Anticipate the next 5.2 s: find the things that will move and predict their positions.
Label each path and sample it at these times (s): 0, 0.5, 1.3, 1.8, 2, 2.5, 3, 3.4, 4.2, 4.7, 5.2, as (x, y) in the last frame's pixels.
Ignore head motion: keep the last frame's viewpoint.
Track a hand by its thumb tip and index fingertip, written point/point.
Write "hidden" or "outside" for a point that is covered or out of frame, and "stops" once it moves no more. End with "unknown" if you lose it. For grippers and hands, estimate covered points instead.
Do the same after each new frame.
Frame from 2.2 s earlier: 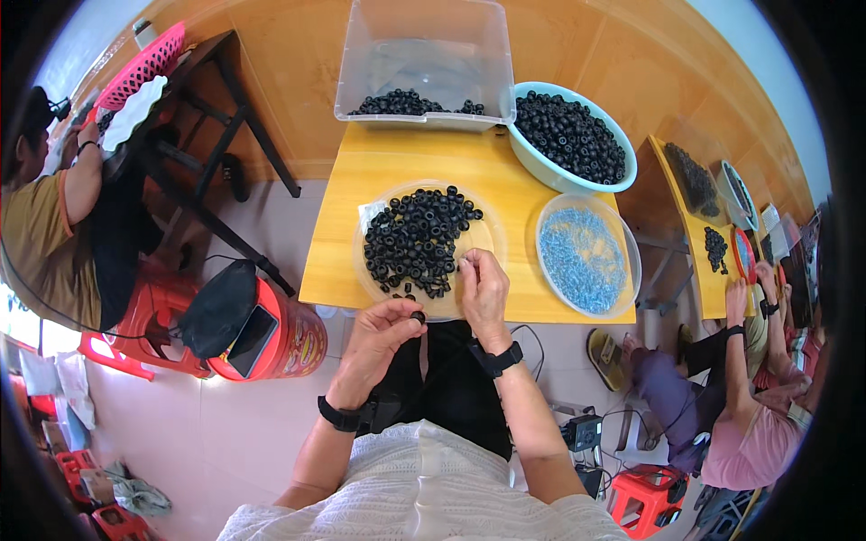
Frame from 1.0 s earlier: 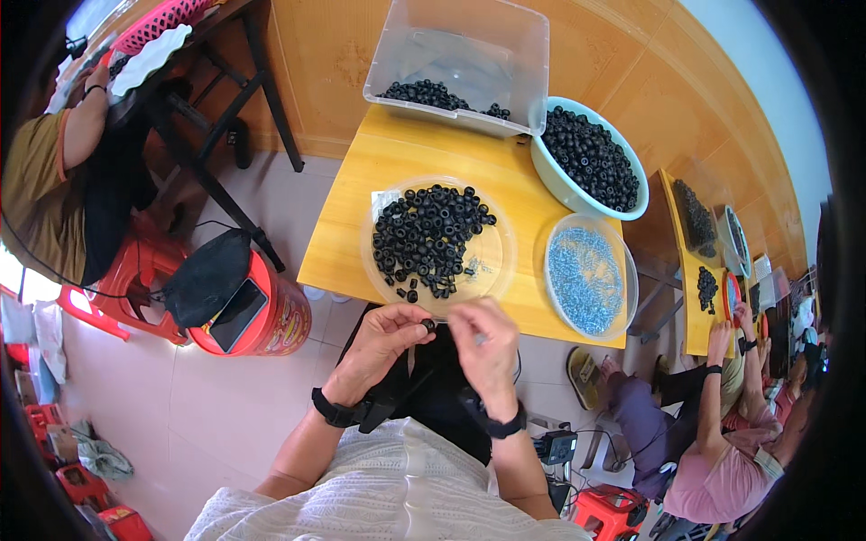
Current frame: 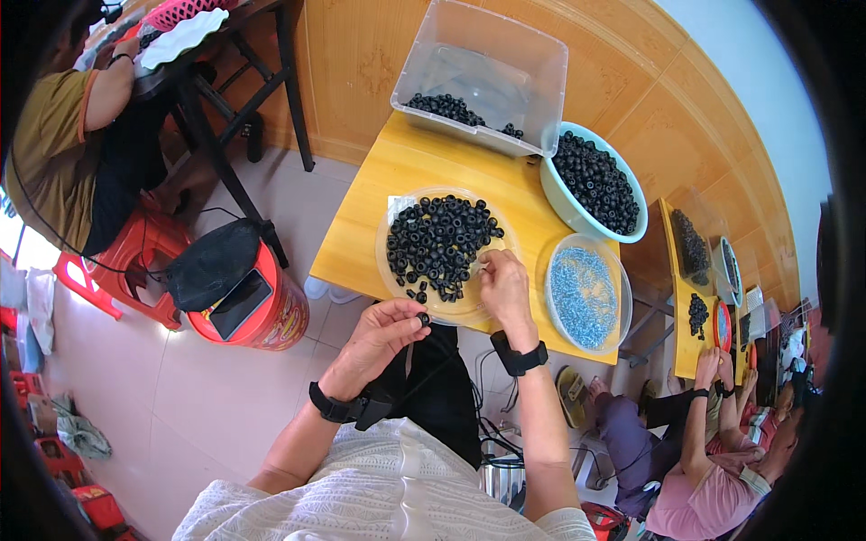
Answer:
black plastic ring cap: (424, 319) (425, 313) (432, 311) (433, 315) (434, 314) (433, 316) (436, 322) (441, 320) (443, 322) (435, 313) (434, 315)
small black plastic insert: hidden (480, 271) (441, 311) (439, 315) (442, 310) (445, 311) (441, 321) (445, 319) (449, 321) (450, 314) (443, 310)
left hand: (415, 321)/(421, 308) (416, 317)/(423, 301) (428, 318)/(429, 301) (430, 322)/(431, 306) (432, 322)/(431, 304) (426, 320)/(430, 305) (434, 329)/(437, 313) (438, 326)/(438, 313) (441, 329)/(443, 314) (430, 318)/(434, 302) (425, 317)/(430, 304)
right hand: (485, 275)/(483, 263) (488, 270)/(481, 263) (449, 311)/(439, 300) (448, 317)/(442, 304) (446, 315)/(443, 300) (453, 314)/(451, 303) (451, 319)/(447, 315) (456, 318)/(454, 316) (461, 322)/(461, 319) (455, 315)/(456, 309) (455, 310)/(455, 305)

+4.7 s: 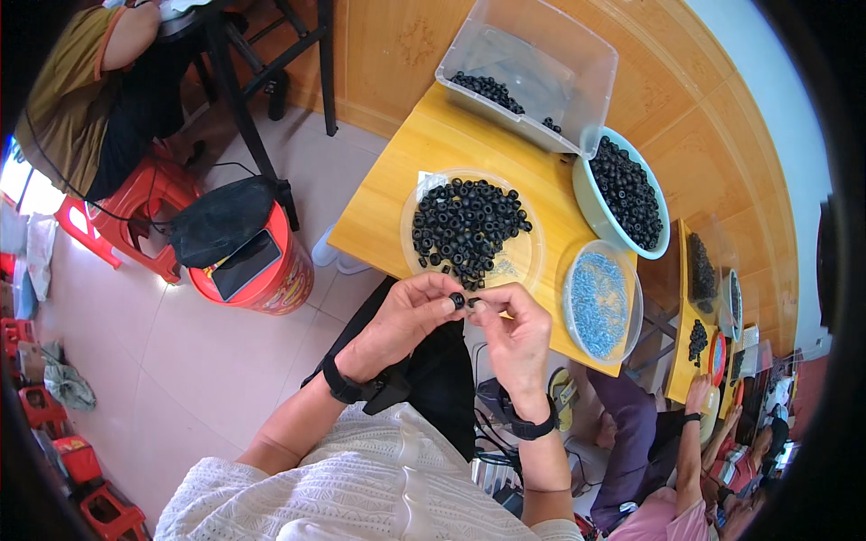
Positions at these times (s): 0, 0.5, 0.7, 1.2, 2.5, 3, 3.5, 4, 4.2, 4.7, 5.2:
black plastic ring cap: (457, 300) (456, 302) (445, 306) (439, 316) (449, 301) (449, 299) (450, 293) (450, 288) (458, 293) (472, 300) (466, 312)
small black plastic insert: (472, 303) (469, 299) (470, 303) (473, 307) (453, 301) hidden hidden hidden hidden hidden hidden
left hand: (451, 305)/(457, 289) (446, 303)/(453, 290) (436, 310)/(440, 294) (424, 326)/(429, 311) (442, 307)/(447, 291) (448, 309)/(451, 293) (450, 300)/(451, 285) (448, 295)/(447, 282) (454, 294)/(454, 285) (462, 301)/(469, 296) (459, 313)/(465, 322)
right hand: (478, 306)/(480, 299) (480, 301)/(482, 295) (481, 305)/(484, 299) (482, 313)/(485, 305) (467, 304)/(463, 294) (464, 308)/(461, 301) (467, 295)/(465, 285) (456, 303)/(459, 283) (463, 302)/(469, 281) (476, 309)/(486, 287) (469, 322)/(476, 312)

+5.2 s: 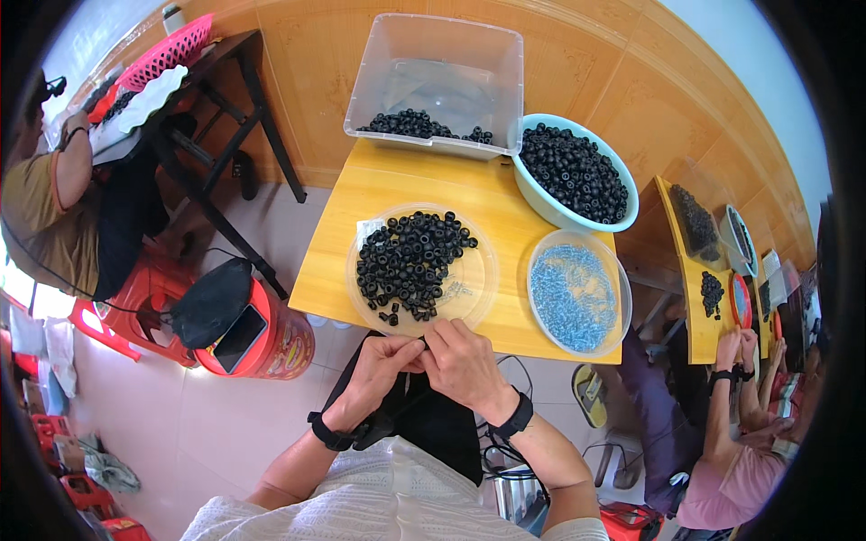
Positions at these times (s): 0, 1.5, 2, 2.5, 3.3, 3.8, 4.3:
black plastic ring cap: hidden hidden hidden hidden hidden (456, 219) (408, 339)
left hand: (418, 344)/(429, 352) (345, 357)/(352, 327) (332, 352)/(342, 327) (324, 342)/(335, 323) (369, 334)/(371, 324) (375, 337)/(380, 332) (403, 344)/(407, 329)
right hand: (428, 351)/(431, 341) (501, 288)/(494, 293) (497, 287)/(491, 292) (496, 290)/(490, 294) (487, 255)/(487, 253) (461, 223)/(457, 214) (415, 347)/(409, 329)

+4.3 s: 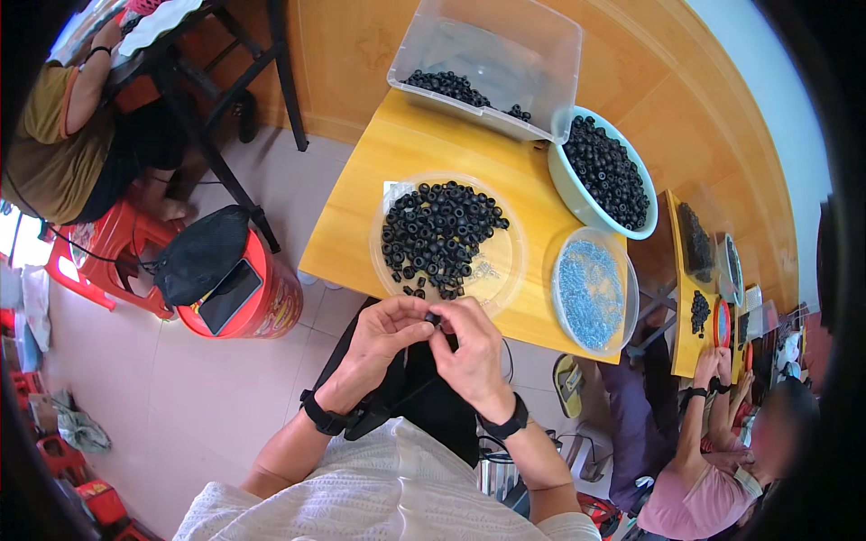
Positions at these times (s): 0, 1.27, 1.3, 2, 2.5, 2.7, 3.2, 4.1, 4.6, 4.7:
black plastic ring cap: (433, 319) (419, 321) (418, 321) (414, 318) (413, 320) (418, 322) (426, 327) (409, 311) stops
left hand: (427, 325)/(431, 308) (410, 322)/(419, 308) (409, 321)/(419, 308) (405, 321)/(413, 307) (397, 314)/(414, 306) (405, 320)/(416, 308) (413, 325)/(422, 313) (399, 313)/(406, 299) stops
right hand: (439, 328)/(438, 309) (475, 288)/(474, 285) (474, 289)/(473, 285) (480, 299)/(472, 284) (477, 291)/(473, 283) (458, 301)/(453, 297) (436, 323)/(432, 318) (487, 256)/(477, 245) (479, 256)/(469, 248) (481, 252)/(477, 242)

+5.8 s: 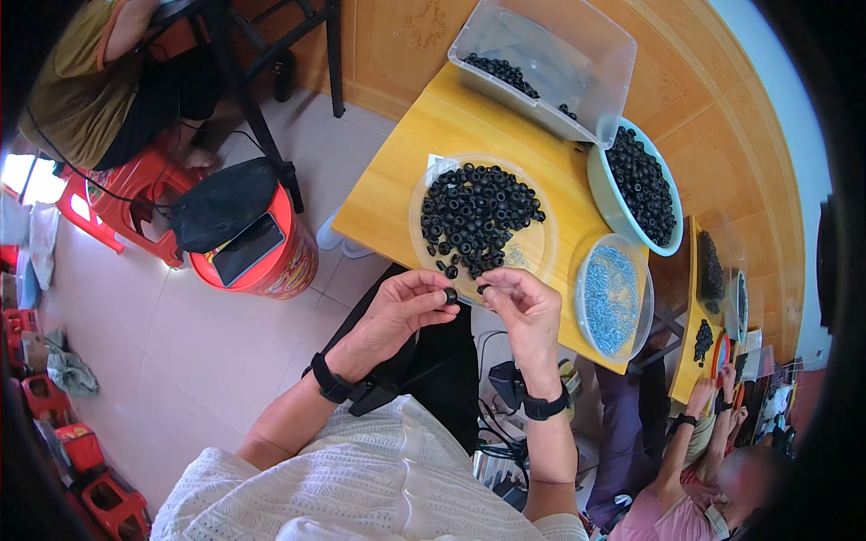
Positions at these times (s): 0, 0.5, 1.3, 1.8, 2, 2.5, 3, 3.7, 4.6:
small black plastic insert: (483, 288) (464, 296) (463, 300) hidden hidden hidden hidden hidden hidden
left hand: (439, 294)/(447, 282) (440, 295)/(449, 284) (453, 305)/(455, 292) (451, 299)/(452, 287) (444, 286)/(443, 276) (444, 288)/(446, 280) (439, 282)/(438, 276) (439, 274)/(446, 268) (457, 304)/(463, 321)
right hand: (488, 290)/(486, 278) (475, 300)/(472, 280) (470, 303)/(470, 283) (467, 298)/(469, 295) (457, 293)/(463, 286) (461, 292)/(464, 285) (447, 292)/(457, 278) (458, 292)/(467, 268) (464, 316)/(473, 299)

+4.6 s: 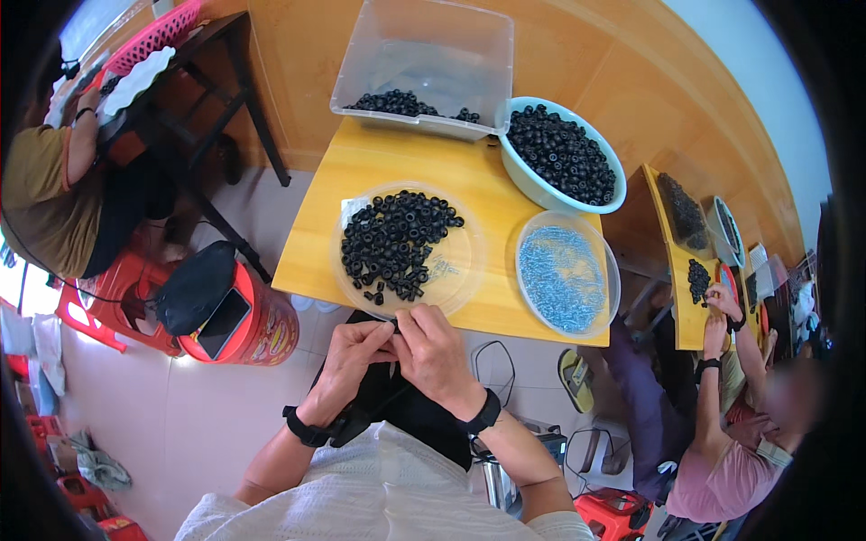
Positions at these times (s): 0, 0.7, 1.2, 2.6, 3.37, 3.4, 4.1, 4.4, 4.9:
left hand: (389, 325)/(402, 340) (380, 322)/(397, 320) (379, 325)/(394, 326) (420, 263)/(417, 249) (415, 266)/(419, 254) (413, 265)/(420, 254) (391, 321)/(395, 302) (391, 330)/(392, 308) (385, 331)/(385, 314)
right hand: (399, 335)/(399, 317) (577, 148)/(582, 126) (459, 255)/(456, 249) (442, 261)/(440, 244) (456, 267)/(456, 261) (456, 270)/(456, 264) (413, 306)/(406, 301) (394, 320)/(395, 312) (396, 327)/(397, 323)

